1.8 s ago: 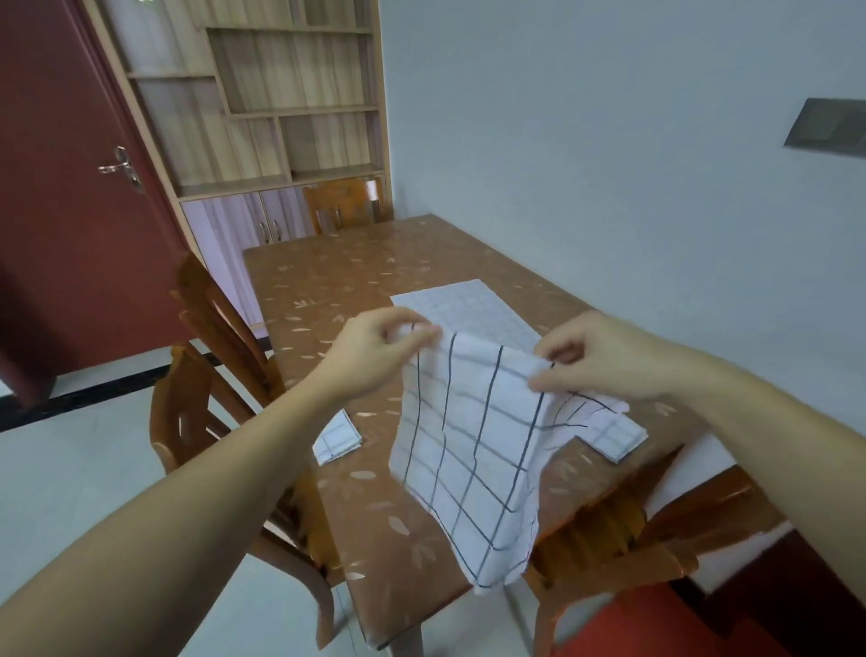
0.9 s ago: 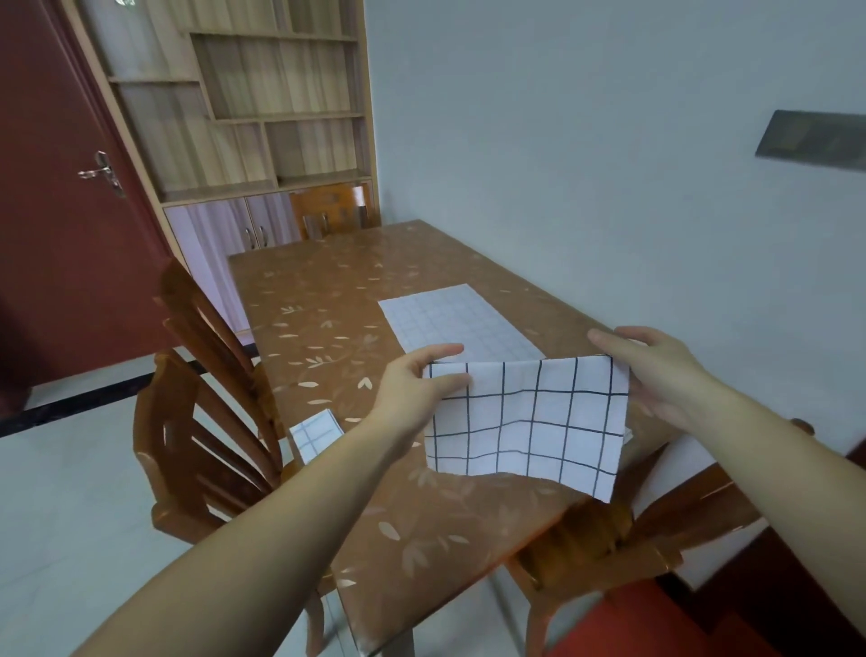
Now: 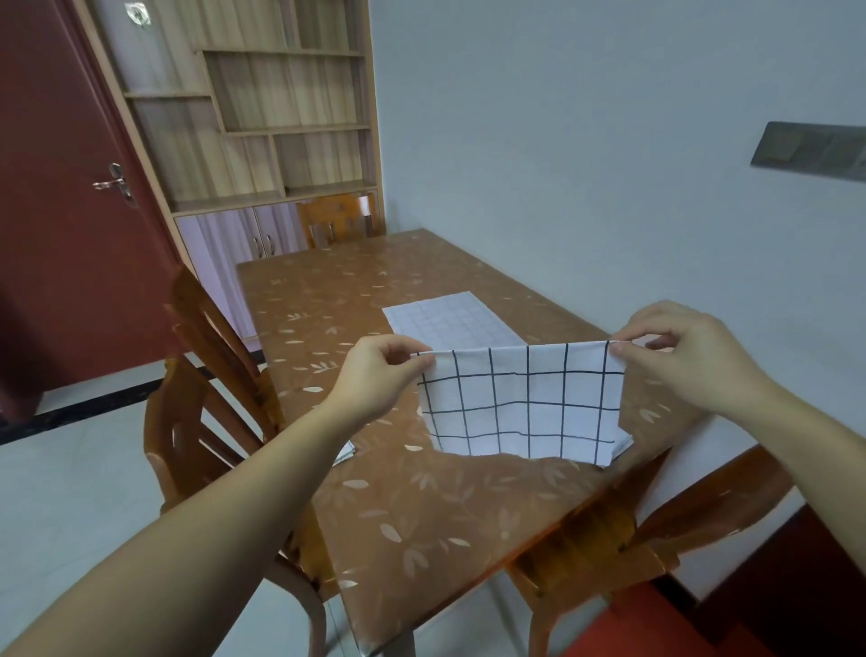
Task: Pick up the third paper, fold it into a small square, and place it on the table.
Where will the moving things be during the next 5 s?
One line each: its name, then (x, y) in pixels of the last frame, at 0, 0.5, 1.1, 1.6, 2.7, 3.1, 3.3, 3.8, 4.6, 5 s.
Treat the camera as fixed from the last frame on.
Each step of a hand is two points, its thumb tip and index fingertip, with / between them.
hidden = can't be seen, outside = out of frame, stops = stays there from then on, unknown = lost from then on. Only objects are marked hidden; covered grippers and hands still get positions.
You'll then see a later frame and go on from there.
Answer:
white paper with black grid: (522, 401) (544, 450) (529, 391) (521, 437) (520, 411) (547, 414) (511, 427) (475, 427) (419, 421) (451, 345)
left hand: (432, 354)/(432, 358) (555, 357)/(502, 373) (481, 291)/(487, 322) (470, 385)/(477, 395) (506, 323)/(501, 338) (489, 345)/(489, 339) (483, 334)/(462, 359) (466, 337)/(463, 349) (447, 295)/(447, 301) (386, 179)/(410, 199)
right hand: (610, 348)/(607, 348) (540, 348)/(541, 349) (568, 391)/(553, 369) (559, 391)/(543, 396) (542, 386)/(542, 358) (540, 344)/(536, 357) (533, 322)/(519, 323) (519, 321)/(494, 336) (477, 468)/(503, 493) (481, 344)/(468, 346)

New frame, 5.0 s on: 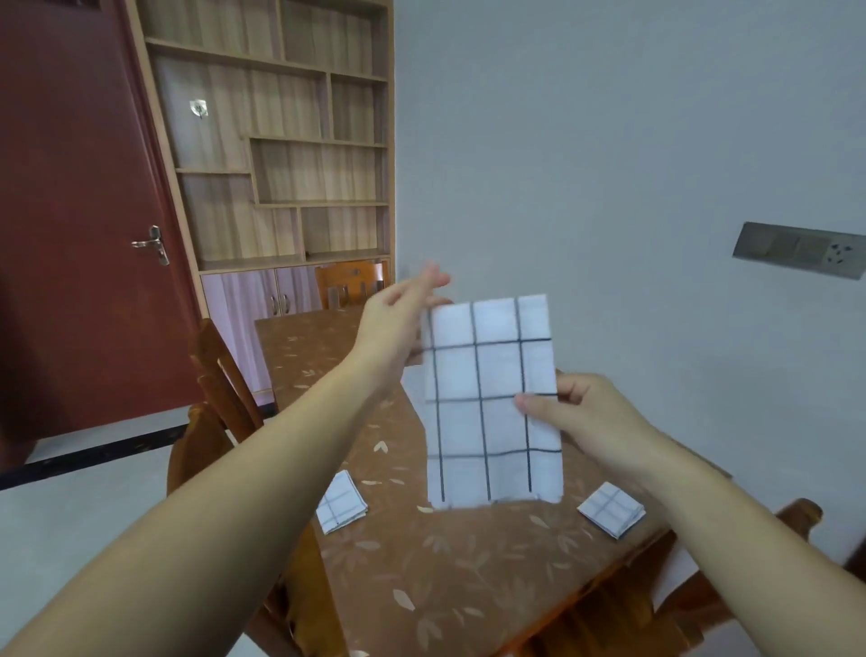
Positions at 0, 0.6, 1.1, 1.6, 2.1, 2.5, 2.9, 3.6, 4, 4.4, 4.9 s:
white paper with black grid: (490, 401) (522, 387) (523, 375) (545, 382) (541, 510) (447, 550) (181, 603) (77, 430) (156, 350) (215, 314) (272, 326)
left hand: (444, 264)/(457, 278) (488, 366)/(493, 378) (496, 325)/(495, 331) (513, 335)/(526, 327) (521, 430)/(515, 433) (422, 503)/(455, 533) outside (30, 458)/(45, 469) (123, 363)/(135, 364) (187, 318)/(194, 321) (254, 320)/(257, 326)
right hand: (516, 401)/(503, 403) (562, 365)/(585, 326) (572, 359)/(572, 365) (593, 385)/(593, 386) (535, 429)/(551, 476) (472, 479)/(474, 514) (229, 523)/(219, 549) (71, 458)/(63, 463) (158, 365)/(152, 368) (199, 328)/(195, 333) (263, 337)/(259, 339)

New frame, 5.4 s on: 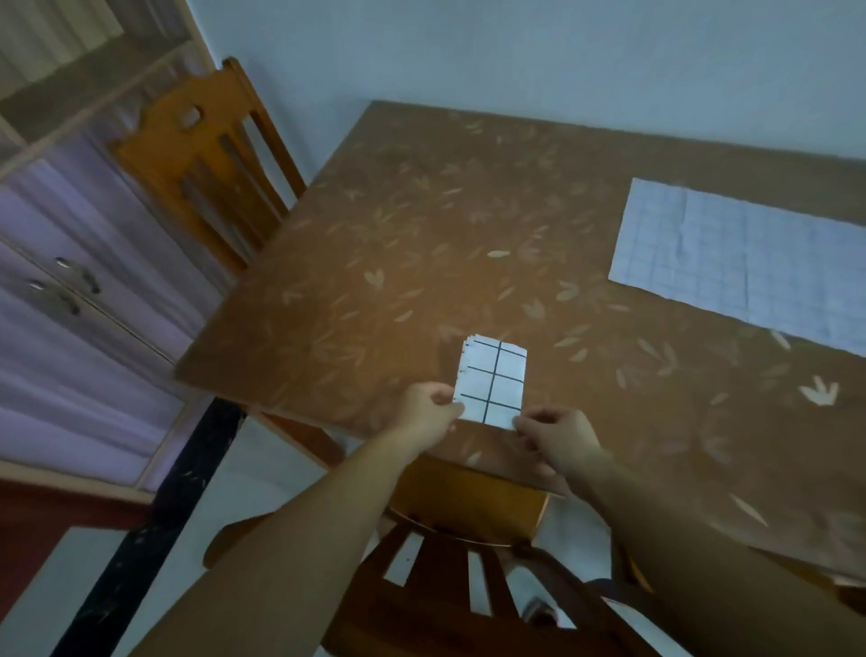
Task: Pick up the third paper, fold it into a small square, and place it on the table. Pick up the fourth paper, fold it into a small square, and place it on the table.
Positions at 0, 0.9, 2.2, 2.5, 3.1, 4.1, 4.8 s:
white paper with black grid: (751, 263) (751, 263) (749, 285) (735, 302) (783, 316) outside outside
left hand: (459, 405)/(455, 395) (708, 338)/(698, 306) (790, 324)/(789, 322) (850, 340)/(827, 347) outside outside unknown
right hand: (517, 423)/(516, 428) (797, 365)/(784, 373) outside outside outside outside unknown

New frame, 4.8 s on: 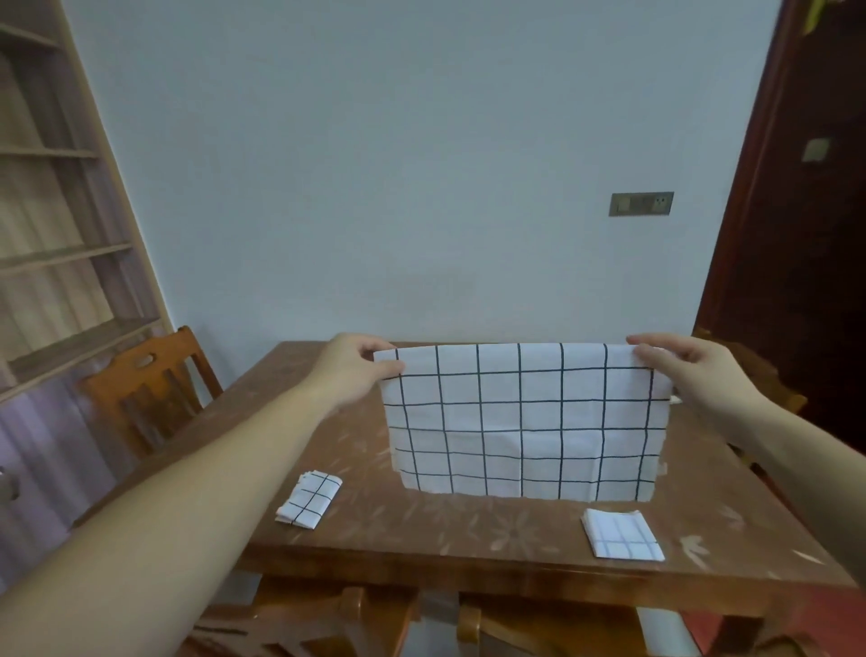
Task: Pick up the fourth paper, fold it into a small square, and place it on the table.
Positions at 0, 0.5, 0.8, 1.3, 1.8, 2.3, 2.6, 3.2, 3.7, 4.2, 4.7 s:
white paper with black grid: (522, 420) (489, 437) (482, 468) (501, 478) (469, 459) (504, 417) (542, 465) (548, 505) (532, 484) (539, 482) (538, 467)
left hand: (402, 362)/(402, 356) (422, 328)/(425, 334) (506, 360)/(500, 367) (516, 338)/(521, 348) (474, 296)/(479, 307) (483, 273)/(486, 278) (433, 382)/(465, 402) (490, 431)/(495, 427) (471, 434)/(473, 420) (472, 410)/(452, 380) (459, 424)/(463, 403)
right hand: (632, 350)/(625, 343) (627, 435)/(631, 436) (540, 433)/(541, 407) (514, 367)/(553, 400) (595, 554)/(617, 574) (534, 395)/(540, 413) (594, 373)/(582, 376) (613, 448)/(630, 415) (606, 441)/(598, 417) (622, 421)/(610, 412) (617, 419)/(618, 399)

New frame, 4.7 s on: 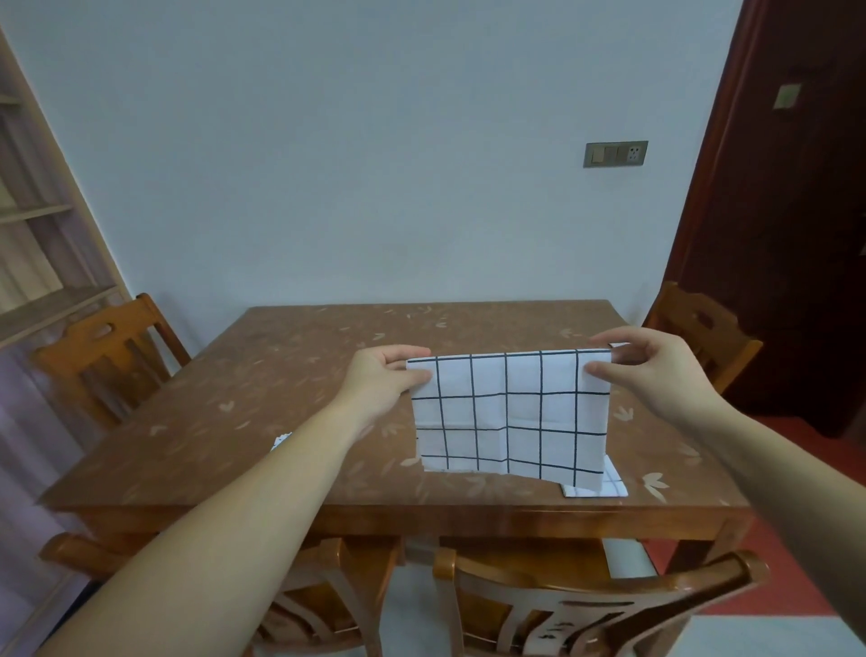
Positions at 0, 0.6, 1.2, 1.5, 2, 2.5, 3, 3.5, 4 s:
white paper with black grid: (509, 415) (496, 409) (517, 427) (512, 431) (509, 447) (466, 423) (490, 430) (491, 441) (496, 406)
left hand: (430, 376)/(433, 355) (420, 369)/(423, 369) (435, 389)/(435, 383) (507, 358)/(493, 388) (481, 351)/(490, 359) (455, 332)/(461, 339) (491, 346)/(495, 350) (509, 341)/(505, 351) (475, 349)/(471, 374)
right hand: (585, 364)/(586, 344) (586, 362)/(588, 363) (557, 349)/(555, 354) (509, 346)/(505, 352) (504, 348)/(511, 362) (534, 397)/(553, 404) (524, 368)/(517, 365) (491, 326)/(491, 336) (515, 288)/(511, 296)

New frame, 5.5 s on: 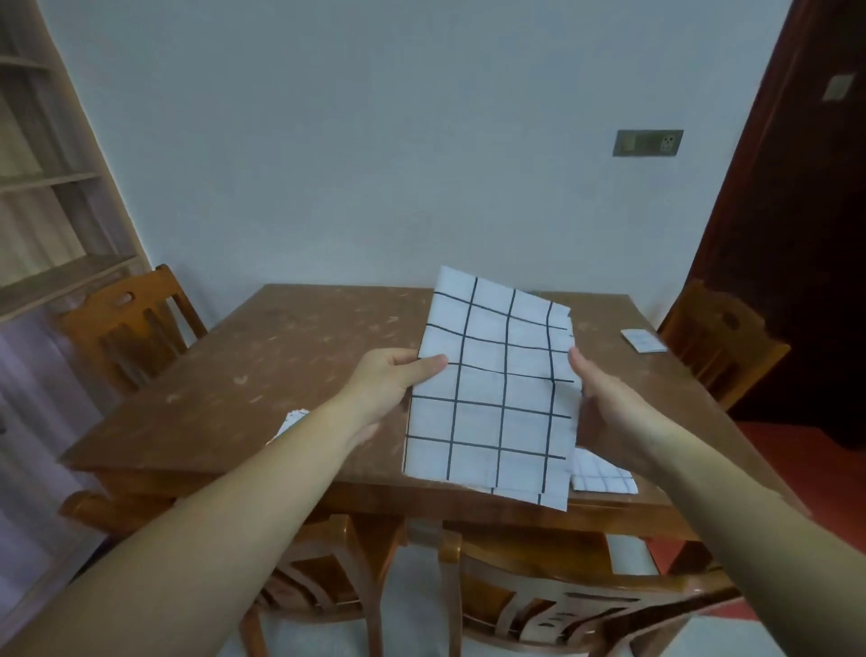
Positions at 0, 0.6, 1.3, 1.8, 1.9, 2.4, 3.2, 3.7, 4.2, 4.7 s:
white paper with black grid: (495, 390) (502, 418) (505, 401) (503, 446) (508, 438) (516, 420) (513, 412) (505, 413) (525, 411) (495, 400)
left hand: (445, 360)/(449, 364) (439, 374)/(436, 359) (435, 371)/(440, 369) (490, 354)/(490, 351) (487, 363)/(488, 378) (485, 362)/(490, 351) (486, 332)/(499, 332) (485, 328)/(493, 332) (528, 321)/(531, 333) (506, 319)/(509, 329)
right hand: (557, 352)/(517, 377) (566, 360)/(556, 358) (571, 373)/(566, 369) (498, 385)/(493, 403) (506, 379)/(497, 396) (536, 335)/(526, 339) (556, 335)/(547, 343) (560, 335)/(545, 346) (548, 340)/(548, 362) (539, 383)/(532, 361)

